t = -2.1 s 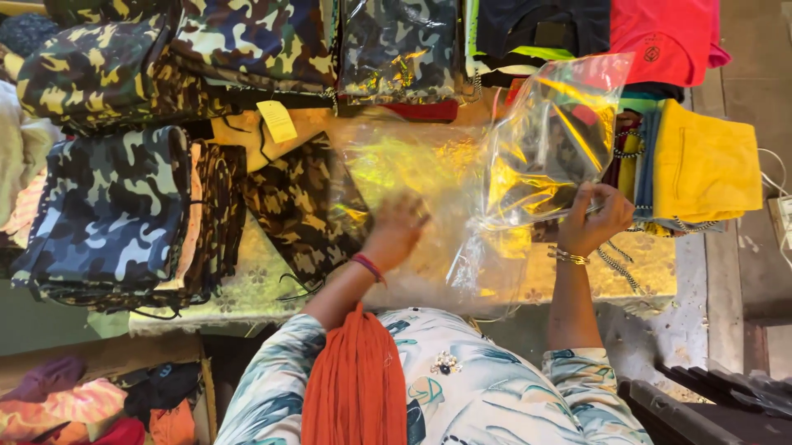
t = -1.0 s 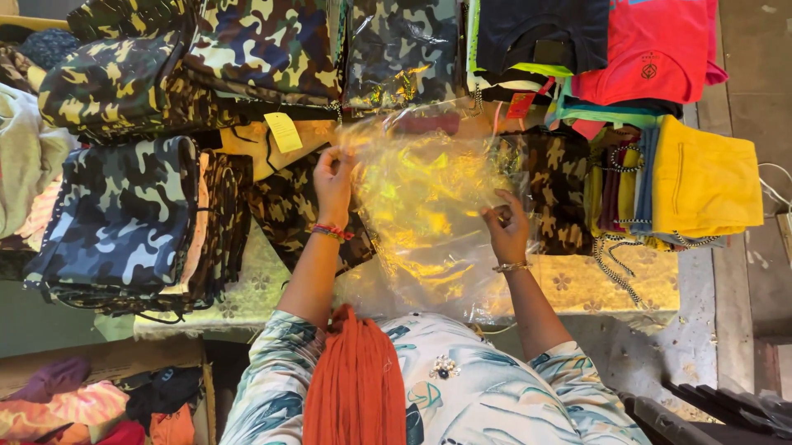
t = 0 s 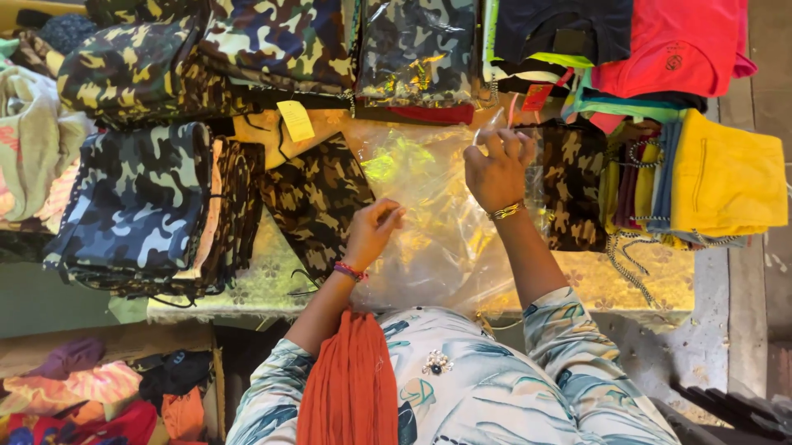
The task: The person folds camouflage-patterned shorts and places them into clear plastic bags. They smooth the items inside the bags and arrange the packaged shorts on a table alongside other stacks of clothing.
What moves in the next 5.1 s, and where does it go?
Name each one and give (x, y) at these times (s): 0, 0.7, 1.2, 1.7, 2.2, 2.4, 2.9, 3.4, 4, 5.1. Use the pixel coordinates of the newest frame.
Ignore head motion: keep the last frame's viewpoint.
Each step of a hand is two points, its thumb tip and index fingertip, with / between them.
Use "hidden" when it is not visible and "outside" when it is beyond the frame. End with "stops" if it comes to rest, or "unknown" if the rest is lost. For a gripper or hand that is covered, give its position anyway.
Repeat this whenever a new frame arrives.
brown camouflage shorts: (317, 203) (325, 208) (309, 213) (442, 208) (449, 215) (441, 221) (441, 207) (451, 227) (443, 223) (471, 206)
clear plastic bag: (452, 198) (456, 139) (456, 139) (456, 139) (456, 139) (456, 139) (456, 139) (456, 139) (365, 204) (349, 202)
left hand: (401, 212)/(400, 211) (305, 221)/(303, 217) (306, 220)/(291, 198) (463, 238)/(455, 201) (414, 232)/(418, 219) (414, 233)/(411, 214) (414, 224)/(382, 198) (416, 233)/(403, 210) (376, 224)/(374, 225) (379, 251)/(374, 252)
right hand: (470, 155)/(470, 155) (441, 220)/(450, 187) (441, 235)/(446, 200) (493, 189)/(470, 183) (507, 182)/(477, 174) (509, 174)/(475, 169) (454, 206)/(506, 177) (444, 215)/(459, 200) (443, 203)/(446, 190) (470, 206)/(488, 203)

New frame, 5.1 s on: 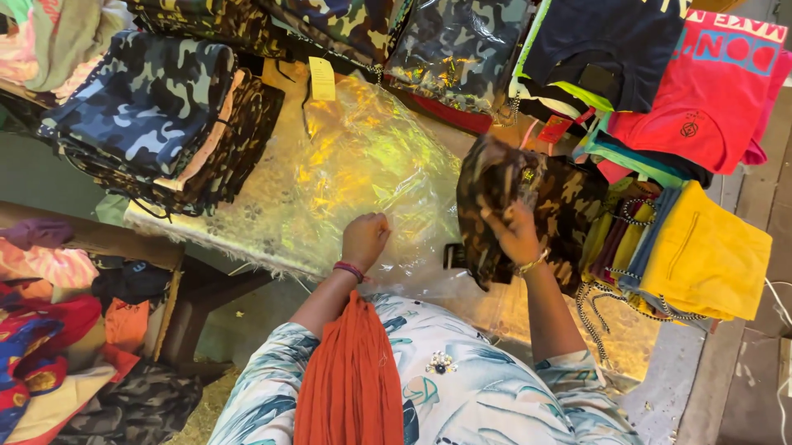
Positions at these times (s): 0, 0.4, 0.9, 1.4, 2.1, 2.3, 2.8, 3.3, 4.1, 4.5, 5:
brown camouflage shorts: (496, 208) (476, 219) (467, 224) (458, 227) (488, 223) (488, 218) (483, 226) (445, 242) (449, 224) (448, 214) (484, 195)
clear plastic bag: (377, 173) (374, 160) (376, 165) (393, 168) (382, 161) (376, 161) (374, 162) (385, 154) (425, 148) (455, 174) (490, 177)
left hand: (389, 229)/(383, 229) (392, 206)/(381, 192) (406, 168)/(412, 130) (405, 134)/(408, 133) (384, 248)/(390, 227) (412, 224)/(394, 211) (405, 222)/(408, 217) (423, 203)/(427, 192) (461, 247)/(481, 230) (424, 225)/(432, 211) (436, 293)/(467, 287)
right hand: (488, 217)/(505, 219) (474, 237)/(471, 215) (464, 232)/(467, 210) (461, 247)/(461, 223) (483, 223)/(486, 214) (488, 231)/(494, 210) (491, 258)/(489, 232) (466, 268)/(440, 251) (465, 223)/(467, 204) (460, 203)/(457, 200) (484, 187)/(490, 176)

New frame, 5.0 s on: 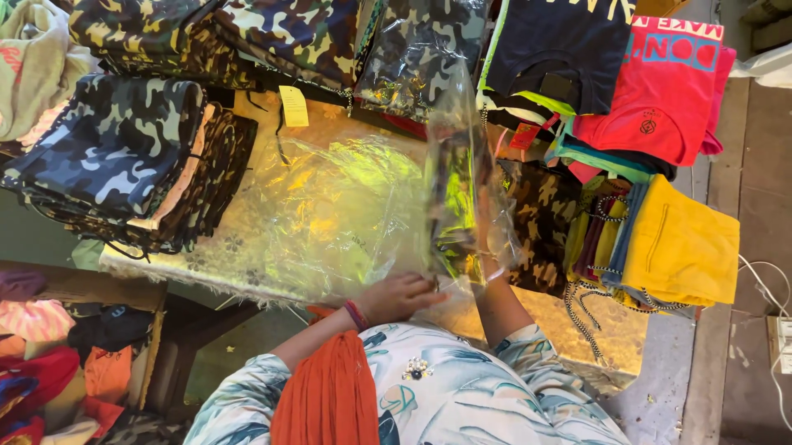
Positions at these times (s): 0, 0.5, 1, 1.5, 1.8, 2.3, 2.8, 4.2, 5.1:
brown camouflage shorts: (458, 204) (404, 227) (398, 235) (394, 251) (392, 253) (387, 239) (378, 210) (373, 192) (369, 196)
clear plastic bag: (460, 185) (398, 231) (398, 239) (394, 251) (392, 253) (390, 238) (381, 211) (382, 198) (379, 201)
left hand: (417, 304)/(446, 295) (309, 224)/(328, 226) (329, 246)/(330, 245) (331, 244)/(328, 247) (328, 238)/(329, 242) (334, 233)/(327, 235) (331, 208)/(305, 182) (433, 273)/(426, 244) (427, 276)/(425, 254)
right hand: (457, 196)/(462, 185) (417, 237)/(404, 229) (394, 282)/(392, 245) (411, 231)/(389, 230) (412, 217)/(392, 204) (378, 233)/(369, 203) (406, 232)/(402, 205) (466, 272)/(475, 249) (423, 207)/(411, 200)

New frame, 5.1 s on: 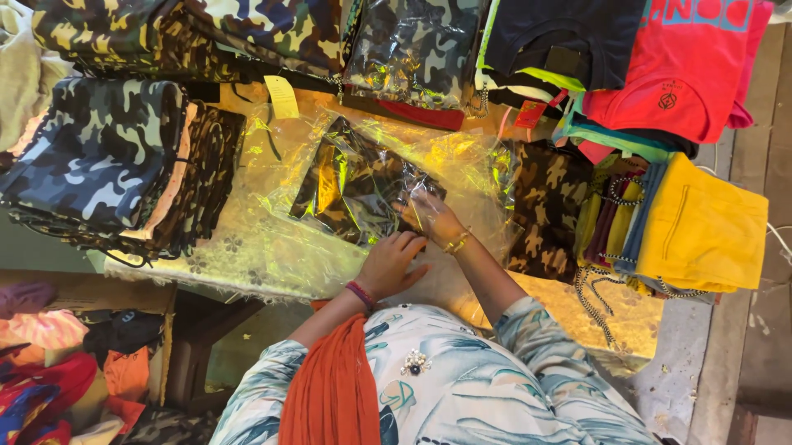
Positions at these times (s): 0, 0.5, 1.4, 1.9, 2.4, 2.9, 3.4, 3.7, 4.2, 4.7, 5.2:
brown camouflage shorts: (363, 185) (365, 181) (378, 181) (376, 175) (376, 175) (380, 178) (375, 181) (373, 176) (375, 168) (396, 207) (389, 190)
clear plastic bag: (374, 189) (385, 186) (372, 150) (382, 191) (380, 194) (382, 182) (376, 182) (374, 177) (376, 166) (397, 204) (389, 189)
left hand: (426, 266)/(424, 244) (399, 247)/(410, 226) (319, 178)/(324, 158) (349, 266)/(362, 240) (340, 252)/(346, 246) (340, 226)/(342, 227) (329, 215)/(320, 206) (318, 212)/(312, 199) (332, 212)/(325, 193) (344, 150)/(346, 167) (331, 160)/(334, 175)
right hand: (421, 193)/(408, 186) (488, 212)/(483, 204) (439, 181)/(437, 167) (448, 230)/(439, 204) (449, 249)/(436, 236) (439, 221)/(449, 230) (435, 241)/(426, 221) (429, 225)/(419, 212) (423, 172)/(427, 171) (461, 143)/(459, 139) (460, 206)/(463, 189)

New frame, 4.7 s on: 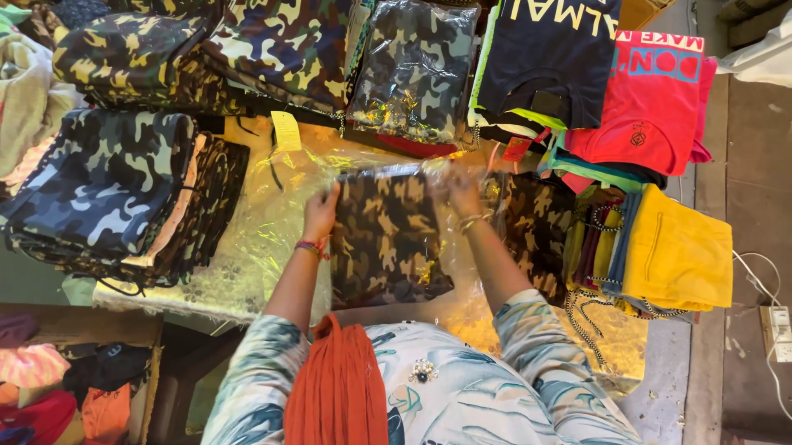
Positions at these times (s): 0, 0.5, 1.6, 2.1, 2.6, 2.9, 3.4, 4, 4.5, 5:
brown camouflage shorts: (387, 237) (380, 222) (372, 192) (393, 43) (404, 79) (411, 75) stops
green and cream camouflage shorts: (280, 49) (280, 49) (280, 49) (280, 49) (280, 49) (280, 49) (280, 49) (280, 49) (280, 49) (288, 21)
clear plastic bag: (387, 235) (380, 221) (372, 190) (393, 41) (405, 77) (411, 75) stops
clear plastic bag: (372, 220) (372, 220) (372, 220) (372, 220) (372, 220) (372, 220) (372, 220) (337, 228) (384, 226) (343, 230)
left hand: (336, 185)/(338, 200) (324, 194)/(326, 209) (353, 177)/(338, 152) (350, 4)/outside (378, 36)/(376, 27) (396, 60)/(385, 22) (191, 168)/(121, 146) (386, 263)/(384, 254) (344, 214)/(337, 202) (282, 65)/(282, 84)
right hand: (446, 176)/(444, 172) (448, 235)/(450, 218) (447, 254)/(457, 231) (451, 255)/(462, 232) (448, 254)/(457, 231) (448, 255)/(457, 234) (450, 254)/(460, 232) (464, 251)/(478, 229) (414, 277)/(414, 252) (405, 280)/(407, 253)

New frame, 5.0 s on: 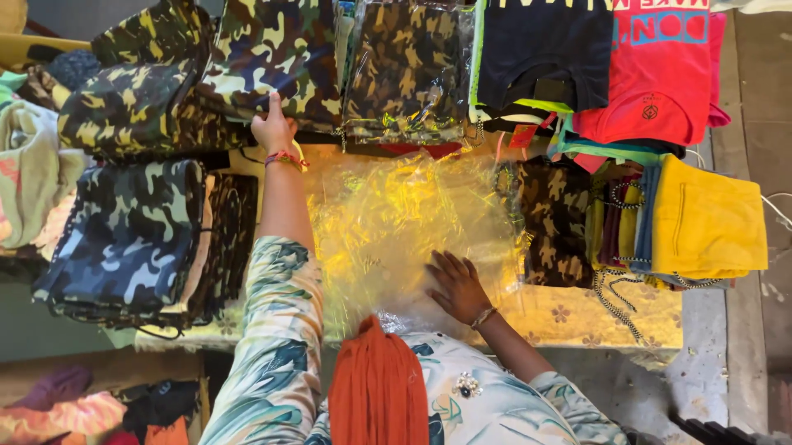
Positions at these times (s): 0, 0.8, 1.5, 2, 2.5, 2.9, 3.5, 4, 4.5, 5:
green and cream camouflage shorts: (272, 59) (370, 233) (413, 243) (420, 232) (428, 240) (435, 240) (438, 245) (502, 272) (466, 329) (508, 302)
clear plastic bag: (402, 235) (402, 235) (402, 235) (402, 235) (402, 235) (402, 235) (402, 235) (410, 339) (397, 303) (421, 313)
left hand: (272, 90)/(275, 109) (351, 236)/(345, 218) (397, 247)/(383, 229) (395, 258)/(380, 244) (419, 278)/(411, 248) (410, 280)/(400, 263) (444, 314)/(447, 291) (421, 309)/(416, 306) (411, 278)/(404, 281) (455, 285)/(425, 252)
right hand: (431, 292)/(430, 264) (413, 263)/(453, 215) (440, 249)/(435, 233) (439, 259)/(468, 215) (422, 256)/(427, 248) (437, 253)/(446, 239) (430, 277)/(446, 256) (501, 279)/(504, 263) (501, 355)/(480, 340) (507, 314)/(510, 295)

